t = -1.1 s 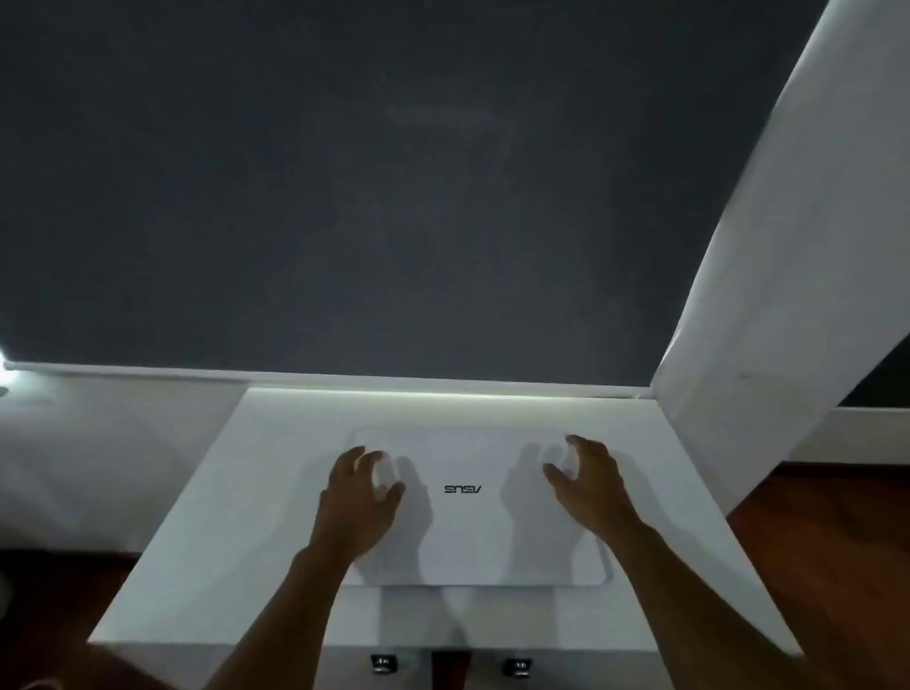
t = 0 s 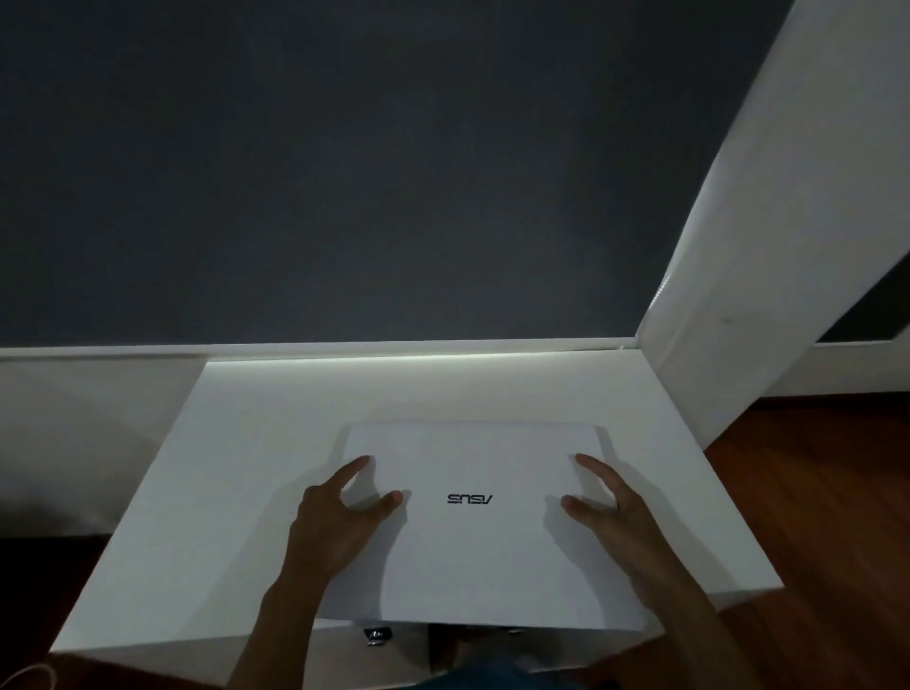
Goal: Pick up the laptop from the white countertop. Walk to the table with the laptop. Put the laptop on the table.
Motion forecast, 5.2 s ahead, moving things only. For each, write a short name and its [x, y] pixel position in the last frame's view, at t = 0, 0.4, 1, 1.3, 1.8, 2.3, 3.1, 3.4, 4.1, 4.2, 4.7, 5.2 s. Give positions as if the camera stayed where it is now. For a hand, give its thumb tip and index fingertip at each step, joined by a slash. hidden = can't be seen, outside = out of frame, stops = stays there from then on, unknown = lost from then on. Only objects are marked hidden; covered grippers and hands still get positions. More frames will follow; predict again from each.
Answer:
white ASUS laptop: [475, 512] [632, 600] outside outside outside outside outside outside outside outside outside outside
left hand: [401, 487]/[370, 452] [556, 555]/[522, 475] outside outside outside outside outside outside outside outside outside outside
right hand: [567, 496]/[574, 454] [751, 615]/[767, 576] outside outside outside outside outside outside outside outside outside outside

